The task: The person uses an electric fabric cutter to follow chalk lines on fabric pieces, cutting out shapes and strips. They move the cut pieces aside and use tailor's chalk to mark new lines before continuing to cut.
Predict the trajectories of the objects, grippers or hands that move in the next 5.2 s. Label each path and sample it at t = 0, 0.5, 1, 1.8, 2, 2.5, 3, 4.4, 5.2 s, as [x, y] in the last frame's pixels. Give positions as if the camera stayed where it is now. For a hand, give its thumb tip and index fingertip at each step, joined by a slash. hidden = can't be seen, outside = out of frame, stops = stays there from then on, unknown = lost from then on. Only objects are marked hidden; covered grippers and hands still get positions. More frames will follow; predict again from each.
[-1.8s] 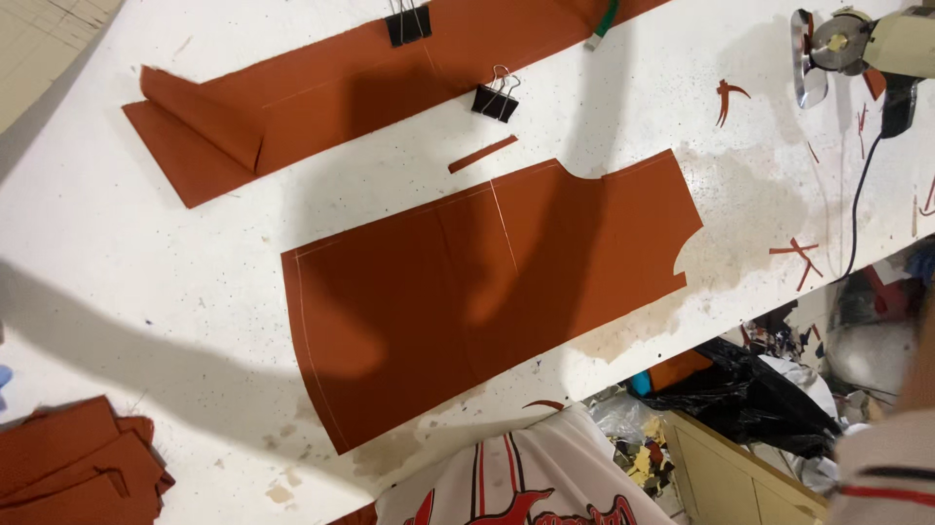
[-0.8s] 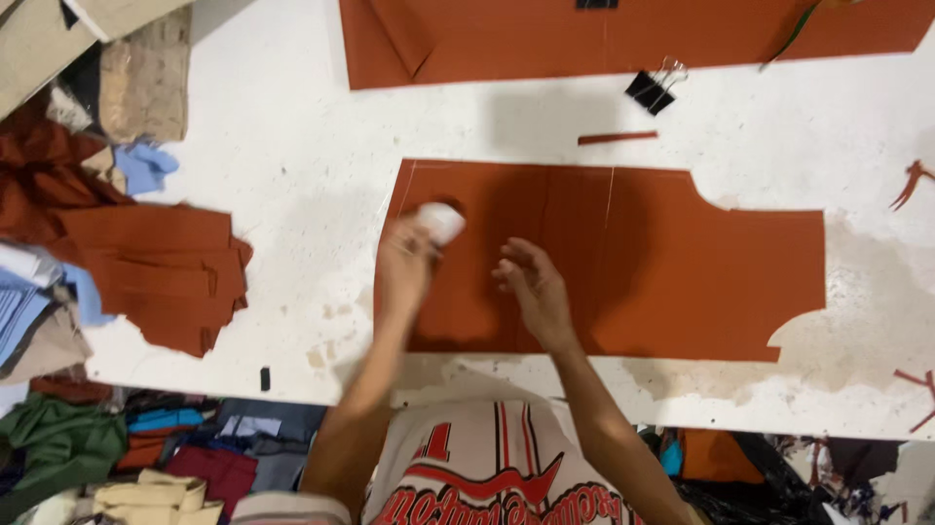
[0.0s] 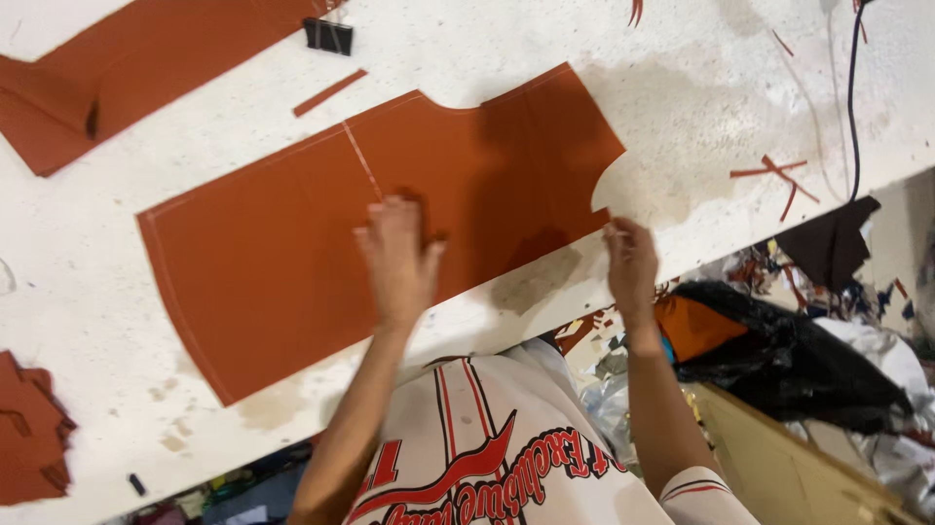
electric rotary fabric cutter: outside outside outside [745, 71] [734, 60] [729, 58] [716, 57] [650, 58] [619, 54]
small rust fabric piece with neckline: [552, 153] [552, 153] [559, 177] [552, 175] [552, 175] [552, 175] [552, 175] [552, 185] [558, 188]
left hand: [439, 243]/[396, 199] [591, 176]/[560, 140] [634, 186]/[599, 160] [617, 153]/[600, 149] [586, 149]/[557, 133] [579, 152]/[547, 133] [579, 152]/[548, 136] [581, 154]/[552, 132] [591, 157]/[559, 135]
right hand: [612, 228]/[617, 218] outside outside [776, 79]/[759, 58] [756, 69]/[737, 50] [725, 67]/[705, 48] [709, 69]/[689, 50] [641, 84]/[620, 64] [643, 110]/[623, 96]

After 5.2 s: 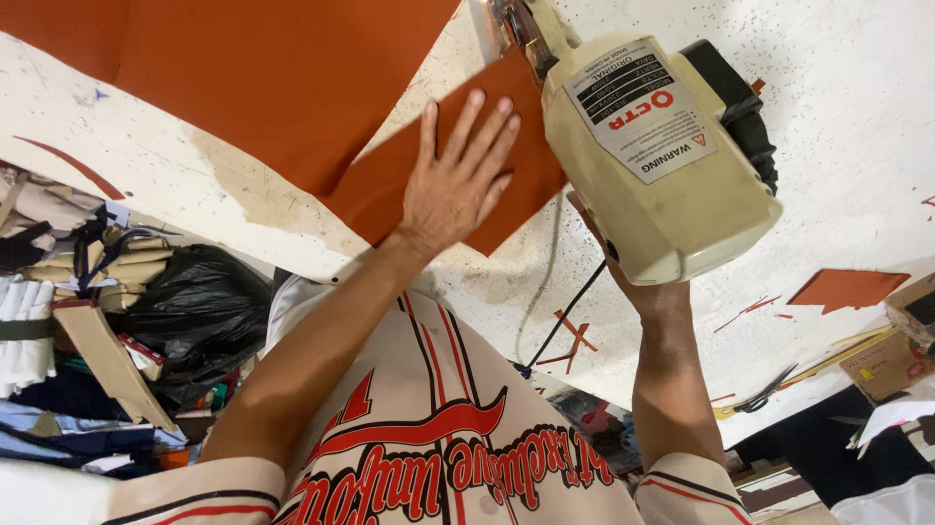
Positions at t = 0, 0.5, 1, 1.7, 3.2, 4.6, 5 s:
electric rotary fabric cutter: [654, 146] [683, 177] [668, 117] [646, 80] [602, 65] [562, 3] outside
rust fabric piece with armhole curve: [278, 73] [262, 33] outside stops
small rust fabric piece with neckline: [453, 163] [443, 194] stops
left hand: [512, 181]/[518, 124] [436, 29]/outside outside outside outside outside outside
right hand: [592, 221]/[601, 186] [679, 210]/[661, 163] [658, 127]/[677, 68] [634, 91]/[659, 44] [506, 121]/[525, 111] [414, 85]/[429, 117] [403, 67]/[425, 86]

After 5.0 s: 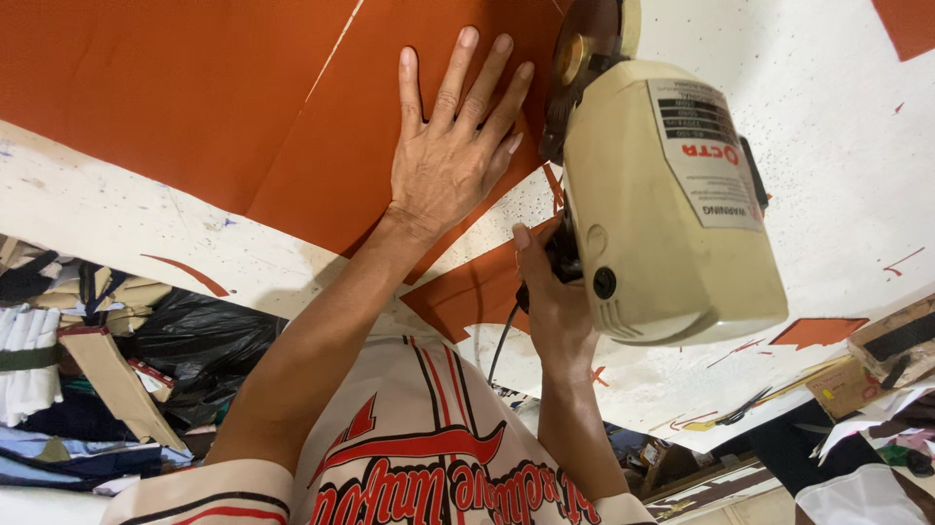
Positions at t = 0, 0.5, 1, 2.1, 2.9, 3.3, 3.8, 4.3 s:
electric rotary fabric cutter: [660, 182] [718, 205] [731, 218] [725, 181] [708, 128] [705, 116] [733, 99] [714, 27]
rust fabric piece with armhole curve: [402, 124] [416, 127] [411, 134] [411, 134] [415, 146] [420, 163] [425, 190] [425, 190]
left hand: [515, 129]/[523, 74] [516, 148]/[499, 73] [512, 179]/[511, 104] [513, 181]/[516, 111] [514, 184]/[521, 119] [516, 191]/[523, 131] outside outside
right hand: [518, 233]/[534, 246] [641, 222]/[662, 225] [693, 201]/[720, 201] [676, 157]/[708, 151] [648, 112]/[683, 97] [639, 97]/[678, 77] [670, 83]/[716, 55] [666, 10]/outside

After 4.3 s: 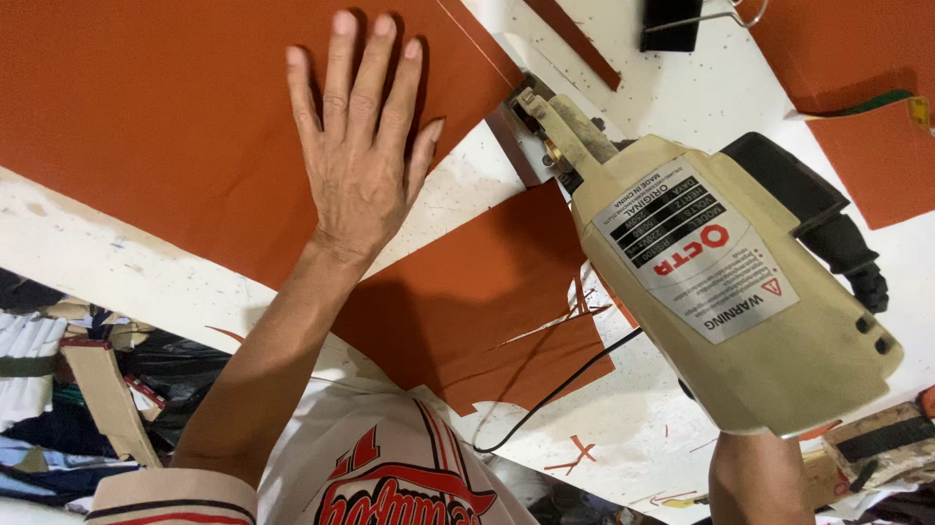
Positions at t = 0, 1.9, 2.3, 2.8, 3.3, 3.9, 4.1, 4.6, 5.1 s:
electric rotary fabric cutter: [719, 265] [629, 94] [578, 5] outside outside outside outside outside outside
right hand: [685, 242]/[723, 227] [570, 78]/[616, 18] [517, 8]/outside outside outside outside outside outside outside

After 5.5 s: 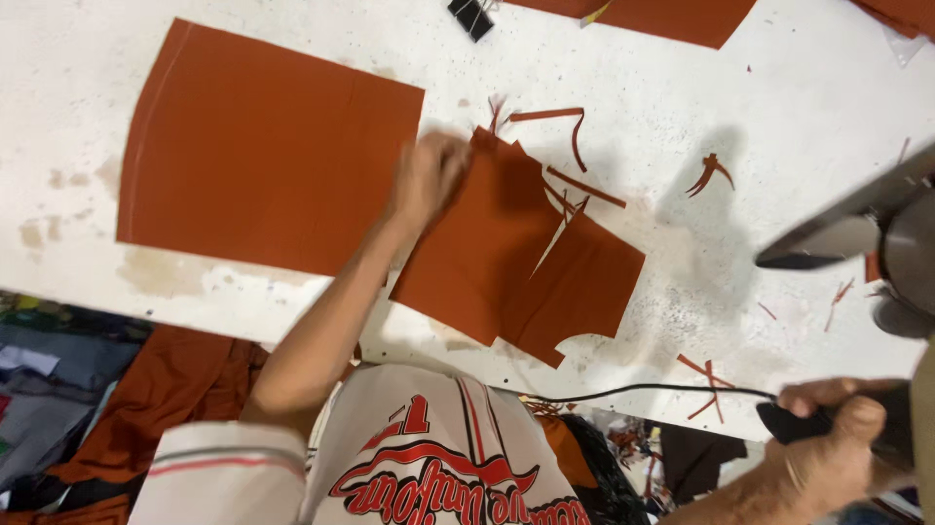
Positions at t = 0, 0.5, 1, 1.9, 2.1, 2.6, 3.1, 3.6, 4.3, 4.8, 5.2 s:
electric rotary fabric cutter: [894, 292] [797, 447] [534, 512] [205, 372] [209, 350] [232, 348] [206, 327] [160, 279] [121, 215] [113, 174] [104, 145]
large rust fabric panel with curved hem: [270, 157] [279, 158] [320, 126] [346, 169] stops
left hand: [456, 164]/[466, 159] [394, 259]/[393, 211] [386, 194]/[377, 149] [185, 224]/[183, 213] [163, 190]/[175, 166] [160, 194]/[168, 167] [161, 194]/[166, 163] [156, 154]/[162, 129] [147, 102]/[160, 79] [154, 94]/[162, 65] [147, 89]/[152, 62]
right hand: [845, 390]/[855, 396] [771, 522]/[737, 517] outside [203, 416]/[224, 394] [213, 402]/[225, 379] [228, 409]/[231, 383] [201, 384]/[209, 361] [157, 333]/[170, 314] [116, 266]/[139, 263] [102, 233]/[128, 231] [86, 201]/[125, 214]

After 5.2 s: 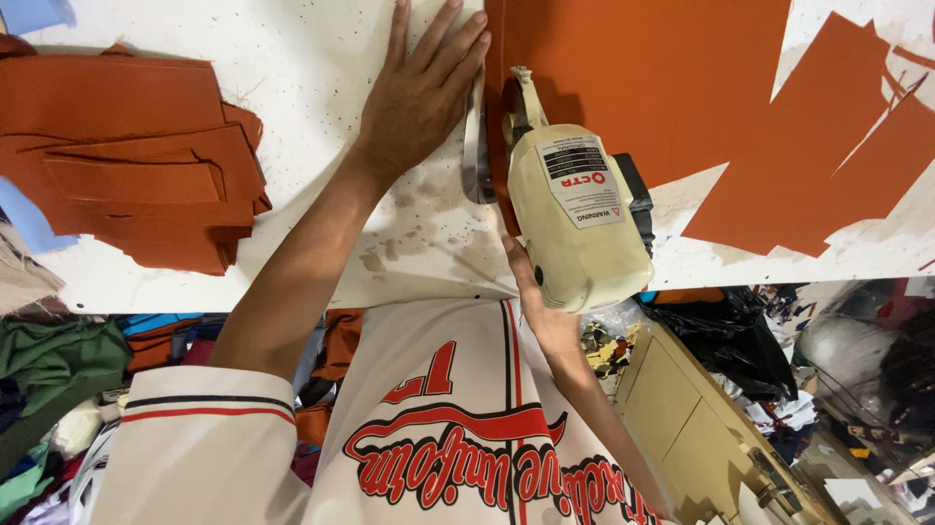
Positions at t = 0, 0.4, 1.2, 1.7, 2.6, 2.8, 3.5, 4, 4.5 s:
electric rotary fabric cutter: [573, 207] [580, 193] [611, 124] [592, 37] [759, 280] [874, 267] outside outside outside
large rust fabric panel with curved hem: [640, 70] [640, 70] [640, 70] [640, 70] [630, 53] [585, 28] [565, 72] stops
rust fabric piece with armhole curve: [786, 143] [786, 143] [786, 143] [786, 143] [786, 143] [786, 143] [805, 153] [832, 134] [600, 34]
long rust fabric hem strip: hidden hidden [496, 129] [444, 156] [409, 238] stops
left hand: [467, 76]/[476, 40] [465, 152]/[476, 118] [476, 195]/[492, 151] [445, 219]/[451, 204] [544, 184]/[522, 163] [511, 155]/[505, 156] [800, 142]/[810, 127] [805, 141]/[792, 134] [548, 101]/[516, 88]
right hand: [509, 248]/[520, 243] [500, 235]/[516, 223] [499, 173]/[510, 171] [519, 117]/[524, 110] [773, 359]/[782, 343] [909, 336]/[921, 330] outside outside [821, 209]/[851, 193]

